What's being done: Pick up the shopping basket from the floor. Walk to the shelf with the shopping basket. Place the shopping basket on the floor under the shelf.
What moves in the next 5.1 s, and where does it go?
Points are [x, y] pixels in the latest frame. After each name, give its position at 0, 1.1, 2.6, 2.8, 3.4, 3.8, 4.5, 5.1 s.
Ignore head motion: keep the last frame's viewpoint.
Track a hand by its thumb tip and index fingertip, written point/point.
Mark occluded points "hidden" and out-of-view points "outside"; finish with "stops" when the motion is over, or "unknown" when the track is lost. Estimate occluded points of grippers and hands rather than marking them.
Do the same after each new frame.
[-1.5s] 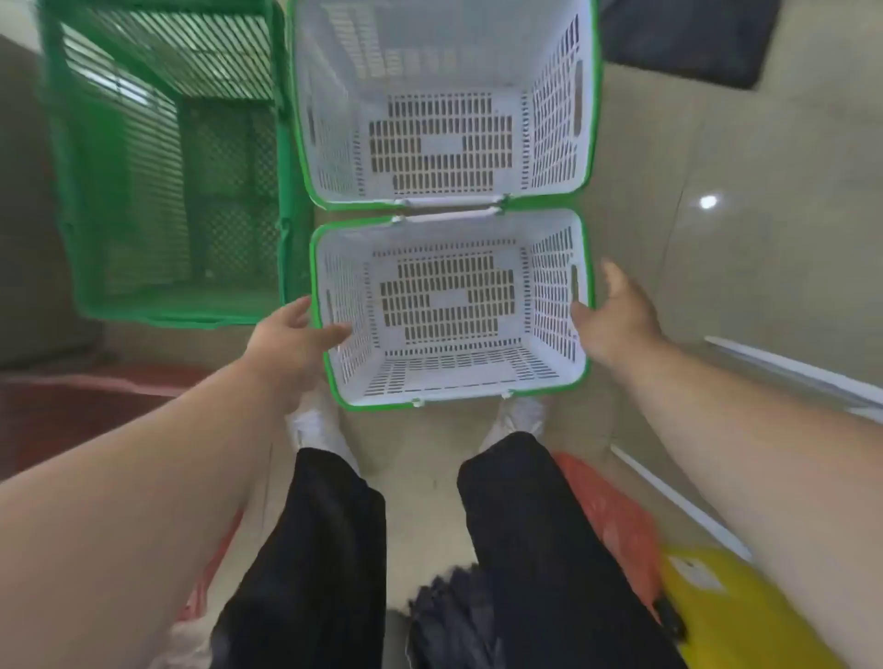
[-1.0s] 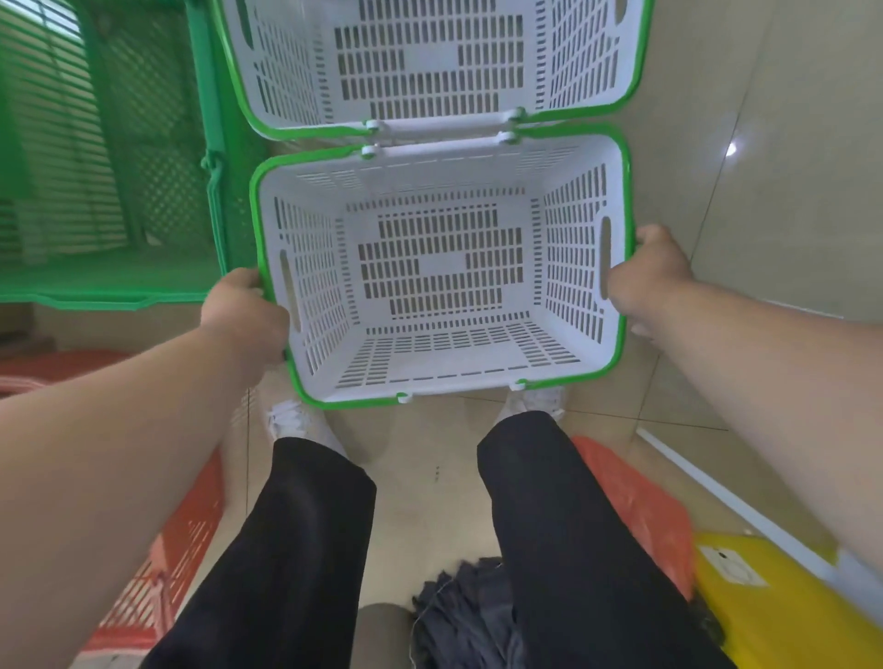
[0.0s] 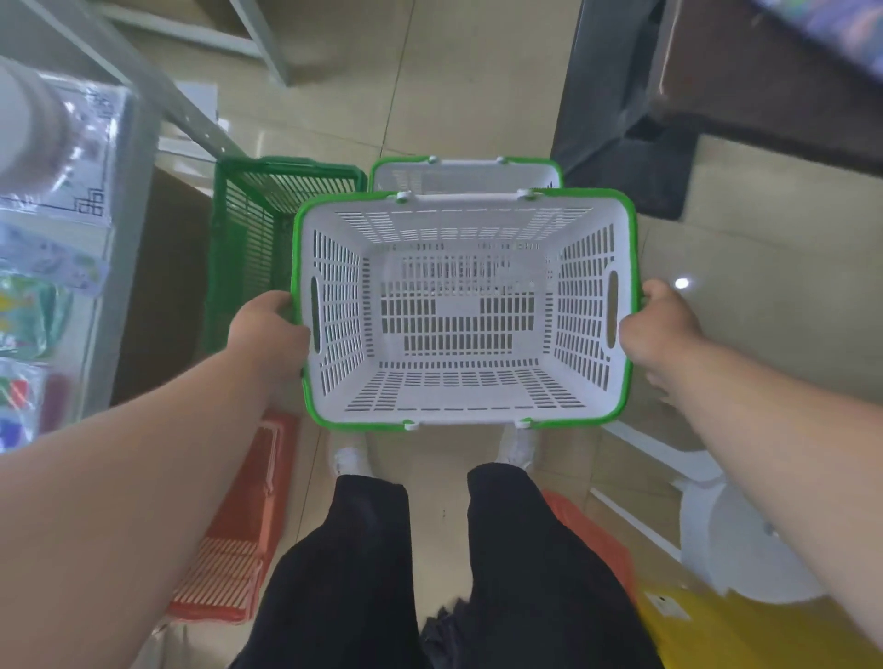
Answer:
white shopping basket with green handles: [462, 309] [462, 216] [447, 200] [391, 197] [224, 255] [200, 268] [277, 292] [298, 296]
left hand: [299, 336]/[298, 307] [353, 229]/[349, 209] [319, 243]/[308, 246] [261, 261]/[249, 264] [144, 375]/[134, 378] [188, 396]/[179, 401] [258, 391]/[254, 396] [284, 389]/[272, 398]
right hand: [625, 316]/[624, 296] [565, 216]/[565, 202] [592, 181]/[590, 173] [558, 154]/[546, 138] [343, 127]/[340, 118] [248, 127]/[240, 123] [315, 182]/[309, 183] [333, 206]/[329, 188]

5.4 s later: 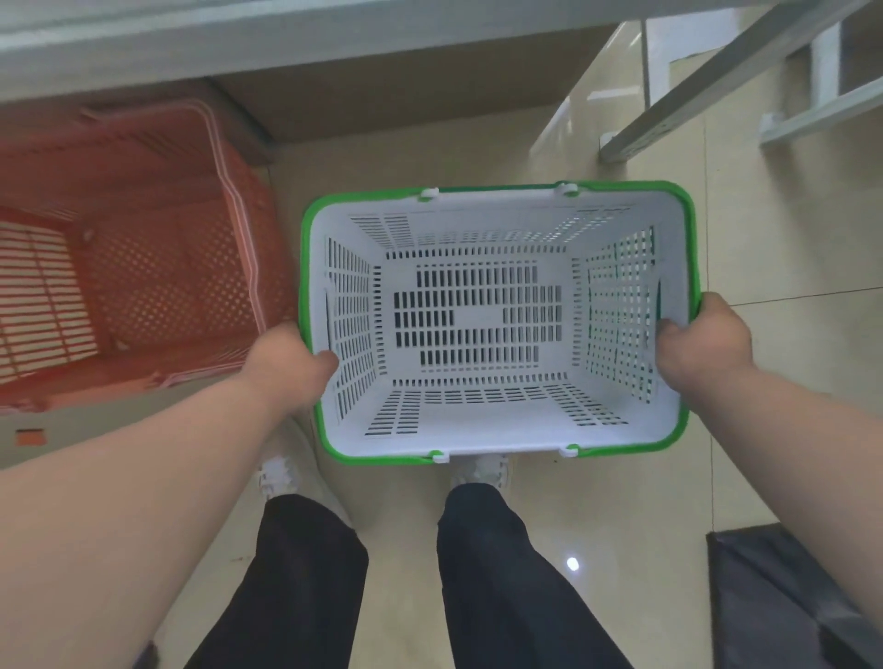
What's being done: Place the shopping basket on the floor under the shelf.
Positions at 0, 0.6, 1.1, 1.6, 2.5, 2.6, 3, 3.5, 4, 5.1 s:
white shopping basket with green handles: [494, 320] [476, 332] outside outside outside outside outside outside outside outside
green shopping basket: hidden hidden hidden hidden [30, 628] [3, 629] [13, 553] [39, 631] [81, 547] hidden
left hand: [327, 352]/[315, 344] [123, 400]/[139, 376] outside outside outside outside outside outside outside outside
right hand: [672, 321]/[681, 320] [868, 324]/[876, 316] [504, 402]/[572, 365] [13, 241]/[120, 208] [49, 310]/[122, 286] [30, 303]/[101, 279] [63, 283]/[127, 259] [149, 395]/[202, 376] [180, 329]/[218, 313] [157, 305]/[203, 281]

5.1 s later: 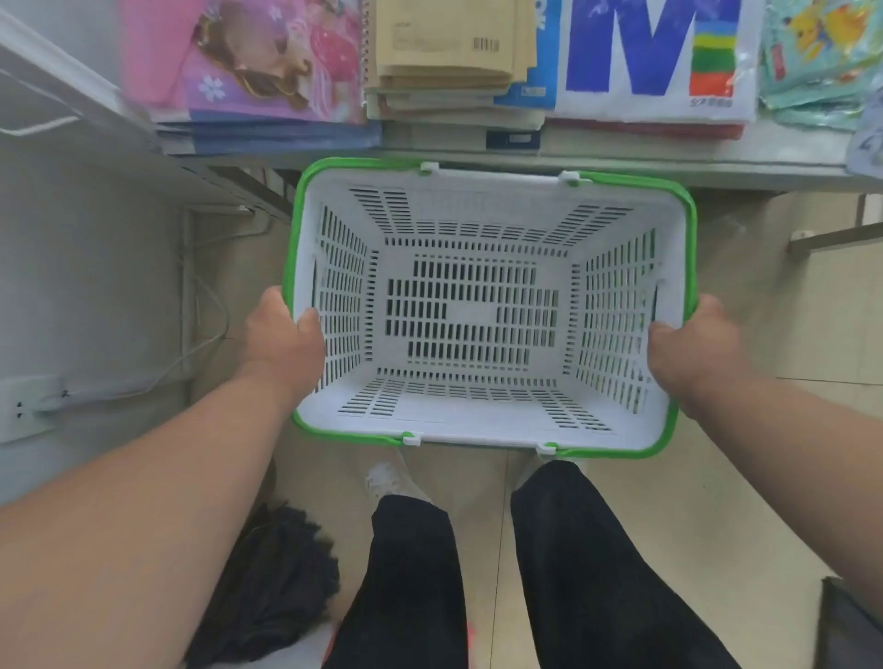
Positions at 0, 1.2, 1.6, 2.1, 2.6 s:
white shopping basket with green handles: [484, 310] [451, 334] [320, 372] [137, 401] [123, 391]
left hand: [305, 308]/[301, 306] [312, 361]/[309, 339] [160, 457]/[153, 434] [77, 552]/[49, 539] [123, 539]/[83, 537]
right hand: [660, 322]/[675, 312] [604, 337]/[600, 314] [512, 310]/[487, 296] [249, 223]/[222, 222] [143, 211]/[131, 209]

